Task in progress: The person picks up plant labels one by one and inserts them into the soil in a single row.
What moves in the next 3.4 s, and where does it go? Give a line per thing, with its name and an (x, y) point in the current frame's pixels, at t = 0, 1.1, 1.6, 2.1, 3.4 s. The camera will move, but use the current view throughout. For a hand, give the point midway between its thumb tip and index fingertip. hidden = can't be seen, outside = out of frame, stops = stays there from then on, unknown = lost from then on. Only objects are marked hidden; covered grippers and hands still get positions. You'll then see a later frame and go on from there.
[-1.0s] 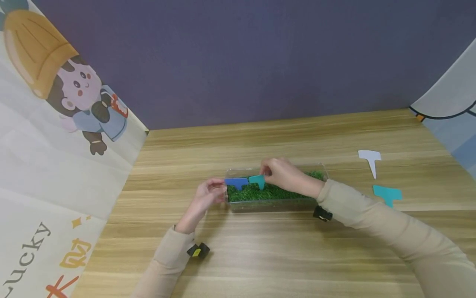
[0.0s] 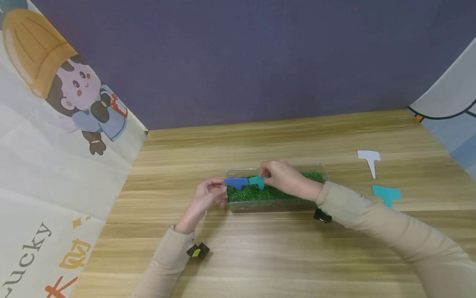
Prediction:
left hand: (227, 187) (227, 187) (227, 188) (228, 187) (240, 171)
right hand: (263, 180) (271, 174) (286, 165) (305, 155) (338, 126)

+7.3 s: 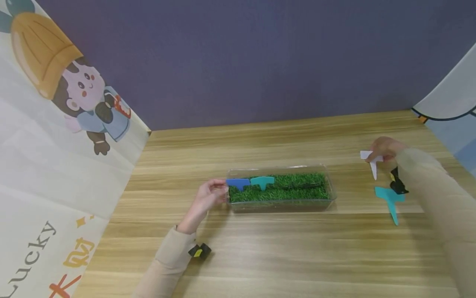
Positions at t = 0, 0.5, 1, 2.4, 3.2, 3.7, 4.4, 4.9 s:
white T-shaped plant label: hidden hidden hidden (362, 134) (344, 133) (329, 139) (307, 153) (298, 163)

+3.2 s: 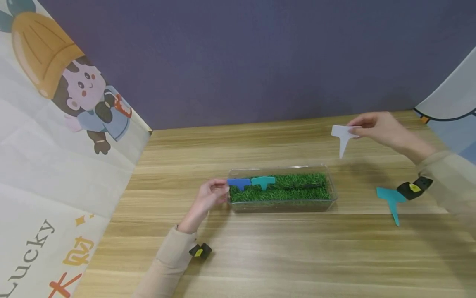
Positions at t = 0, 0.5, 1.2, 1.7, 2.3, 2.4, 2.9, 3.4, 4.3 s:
white T-shaped plant label: (344, 136) (329, 142) (307, 156) (297, 165) (292, 170) (291, 171) (288, 176) (288, 178) (287, 181)
right hand: (353, 128) (338, 135) (315, 150) (305, 161) (299, 168) (299, 169) (296, 173) (296, 177) (294, 180)

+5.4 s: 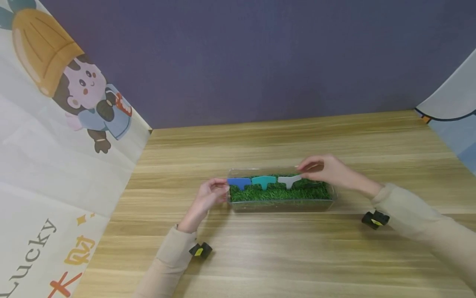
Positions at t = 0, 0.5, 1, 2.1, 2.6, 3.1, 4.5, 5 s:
teal T-shaped plant label: (395, 210) (395, 210) (395, 210) (395, 210) (392, 202) (391, 201) hidden hidden
right hand: (303, 175) (324, 172) (350, 174) (388, 189) (389, 194) (387, 197) unknown

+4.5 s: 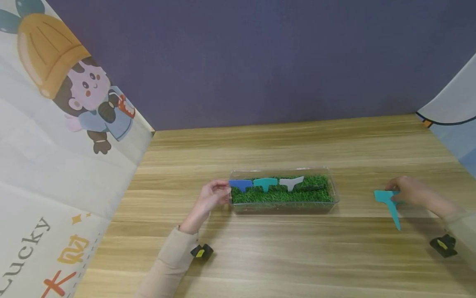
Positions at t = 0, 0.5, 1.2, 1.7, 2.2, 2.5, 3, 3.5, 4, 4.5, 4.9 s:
teal T-shaped plant label: hidden hidden (389, 195) (385, 186) (380, 177) (376, 171) (369, 161) (360, 157) (346, 160) (335, 165) (329, 170)

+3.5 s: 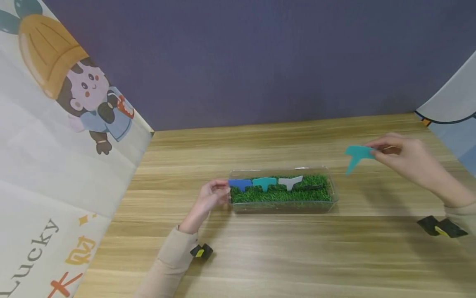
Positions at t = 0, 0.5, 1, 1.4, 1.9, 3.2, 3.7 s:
teal T-shaped plant label: (358, 155) (345, 157) (334, 163) (328, 168) (323, 171) (319, 178) hidden
right hand: (373, 148) (359, 153) (348, 159) (341, 164) (337, 169) (331, 177) unknown

